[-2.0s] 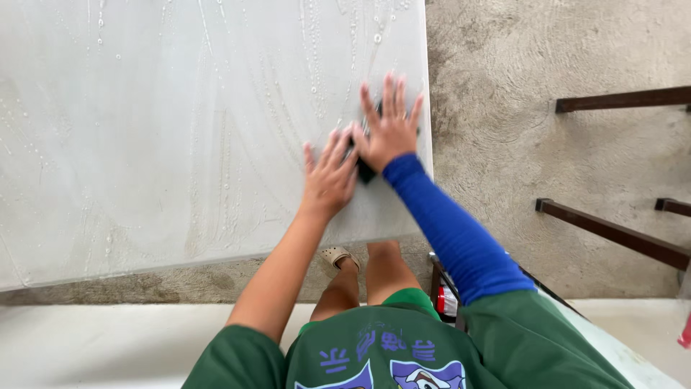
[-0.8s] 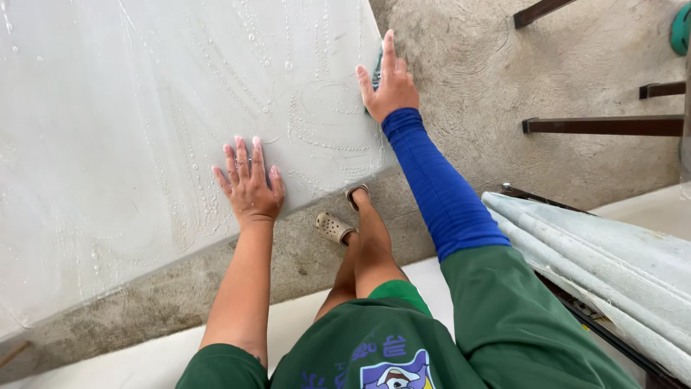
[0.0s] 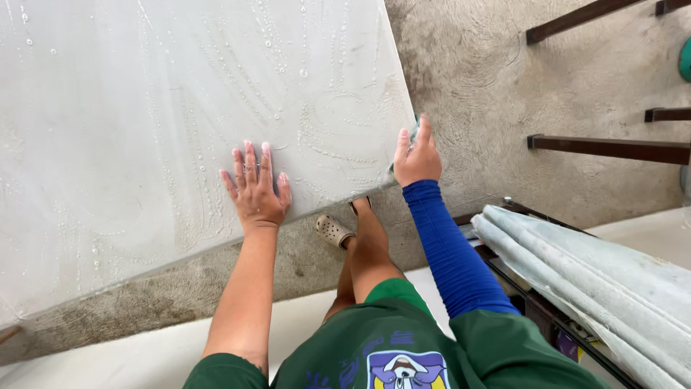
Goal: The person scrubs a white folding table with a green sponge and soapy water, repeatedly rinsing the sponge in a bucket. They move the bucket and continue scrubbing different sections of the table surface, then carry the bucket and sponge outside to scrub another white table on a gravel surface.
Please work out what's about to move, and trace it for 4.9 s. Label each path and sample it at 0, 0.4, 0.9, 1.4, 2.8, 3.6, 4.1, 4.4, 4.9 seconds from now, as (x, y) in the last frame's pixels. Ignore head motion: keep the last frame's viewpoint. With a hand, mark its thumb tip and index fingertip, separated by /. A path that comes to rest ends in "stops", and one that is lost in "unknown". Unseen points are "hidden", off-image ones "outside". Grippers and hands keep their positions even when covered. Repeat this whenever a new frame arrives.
green scouring sponge: (409, 143) (380, 62) (388, 115) outside outside outside outside outside outside
left hand: (281, 177)/(265, 146) (278, 175)/(261, 144) (285, 163)/(252, 138) (291, 22)/(238, 13) outside outside outside outside outside/(193, 9)
right hand: (404, 124)/(426, 107) (380, 40)/(392, 45) (394, 90)/(406, 84) outside outside outside outside outside (44, 68)/(24, 103)

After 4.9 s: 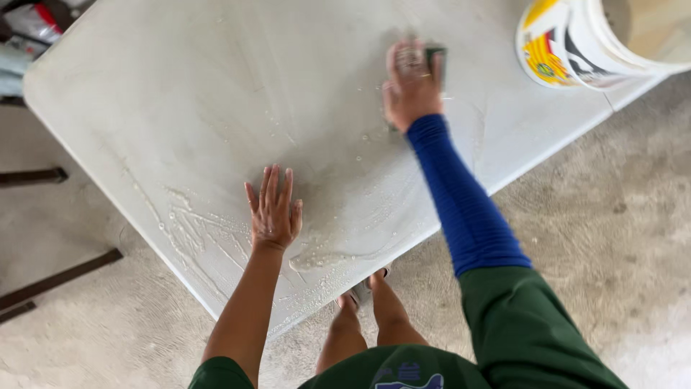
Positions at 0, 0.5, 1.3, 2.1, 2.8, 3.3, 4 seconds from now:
green scouring sponge: (421, 78) (435, 145) (375, 162) (431, 164) (464, 141) (584, 115) (385, 118)
white plastic bucket with yellow label: (607, 41) (607, 41) (607, 41) (607, 41) (607, 41) outside (275, 73)
left hand: (297, 200)/(285, 171) (252, 249)/(230, 231) (252, 288)/(231, 275) (345, 236)/(316, 214) (477, 58)/(464, 65) (527, 12)/outside (242, 130)/(231, 113)
right hand: (389, 85)/(396, 45) (413, 145)/(405, 114) (362, 151)/(370, 117) (412, 161)/(419, 120) (451, 169)/(448, 138) (570, 88)/(573, 68) (379, 151)/(363, 119)

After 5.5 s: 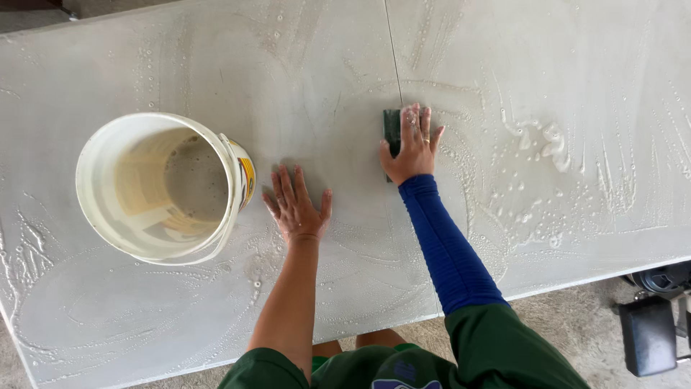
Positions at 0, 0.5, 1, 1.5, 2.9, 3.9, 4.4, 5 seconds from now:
green scouring sponge: (397, 140) (393, 145) (396, 161) (396, 146) (404, 160) (369, 187) (369, 125) (367, 89)
right hand: (386, 154)/(407, 120) (386, 160)/(402, 125) (387, 156)/(404, 119) (390, 160)/(403, 126) (382, 161)/(408, 124) (354, 202)/(357, 168) (354, 119)/(372, 80) (357, 111)/(376, 73)

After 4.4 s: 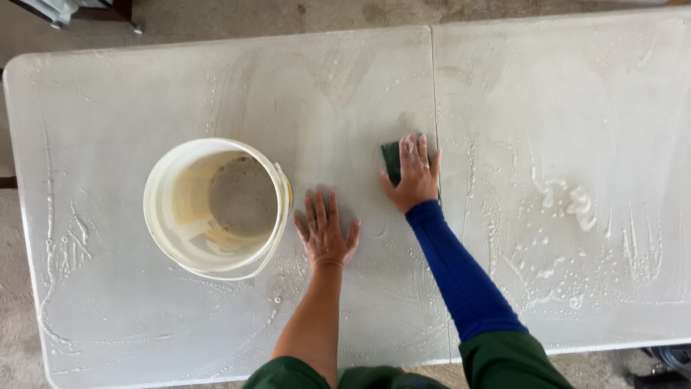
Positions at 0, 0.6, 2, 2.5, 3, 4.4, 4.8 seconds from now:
green scouring sponge: (398, 165) (402, 133) (333, 81) (506, 142) (394, 270) (446, 245) (335, 165)
white plastic bucket with yellow label: (217, 207) (217, 207) (217, 207) (217, 207) (217, 207) (99, 275) (25, 286)
left hand: (356, 221)/(331, 193) (357, 222)/(332, 194) (359, 225)/(334, 197) (356, 224)/(332, 195) (292, 227)/(307, 227) (150, 258)/(115, 279) outside
right hand: (385, 158)/(407, 124) (389, 151)/(411, 119) (317, 93)/(322, 56) (489, 148)/(519, 122) (381, 283)/(394, 246) (421, 254)/(450, 221) (321, 174)/(333, 144)

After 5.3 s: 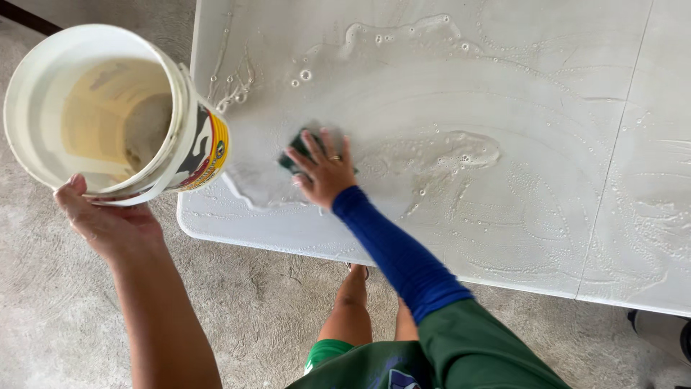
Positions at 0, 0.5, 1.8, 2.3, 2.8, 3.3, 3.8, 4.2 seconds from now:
green scouring sponge: (308, 156) (508, 201) (595, 210) (276, 221) (534, 158) (347, 95) (594, 59) (346, 49)
white plastic bucket with yellow label: (113, 117) (99, 153) (133, 177) (146, 172) (188, 181) stops
left hand: (70, 183)/(75, 165) (71, 223)/(74, 203) (95, 254)/(100, 223) (116, 239)/(119, 218) (159, 236)/(171, 216) (315, 197)/(313, 201) (327, 117)/(306, 96) (314, 120)/(292, 96)
right hand: (297, 174)/(292, 145) (484, 195)/(516, 181) (573, 204)/(609, 199) (267, 244)/(251, 216) (506, 155)/(539, 139) (341, 121)/(332, 89) (565, 59)/(603, 41) (342, 75)/(328, 43)

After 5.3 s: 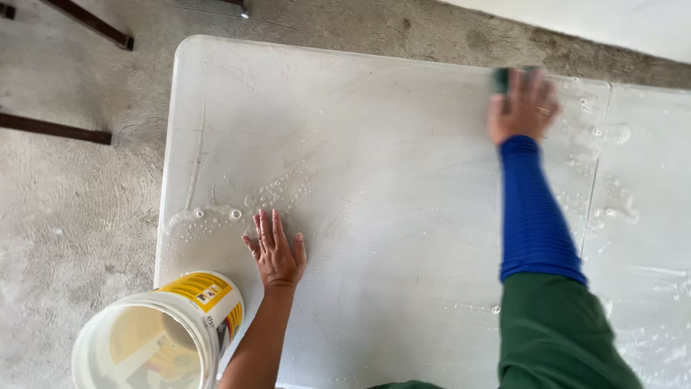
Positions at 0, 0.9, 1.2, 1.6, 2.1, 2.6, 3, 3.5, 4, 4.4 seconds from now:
green scouring sponge: (513, 89) (560, 219) (372, 294) (548, 225) (266, 228) (283, 84) (249, 58) (208, 81) (204, 88) (369, 59)
left hand: (297, 235)/(272, 213) (294, 233)/(269, 209) (294, 230)/(270, 207) (300, 242)/(281, 220) (284, 262)/(254, 244) (289, 247)/(252, 233) (290, 248)/(251, 235) (287, 246)/(253, 233) (291, 252)/(253, 237) (281, 255)/(241, 238)
right hand: (498, 89)/(521, 66) (535, 221)/(569, 205) (366, 318)/(366, 289) (516, 233)/(544, 208) (257, 252)/(234, 237) (276, 99)/(252, 68) (246, 76)/(224, 50) (212, 105)/(188, 75) (202, 113)/(178, 87) (357, 65)/(358, 37)

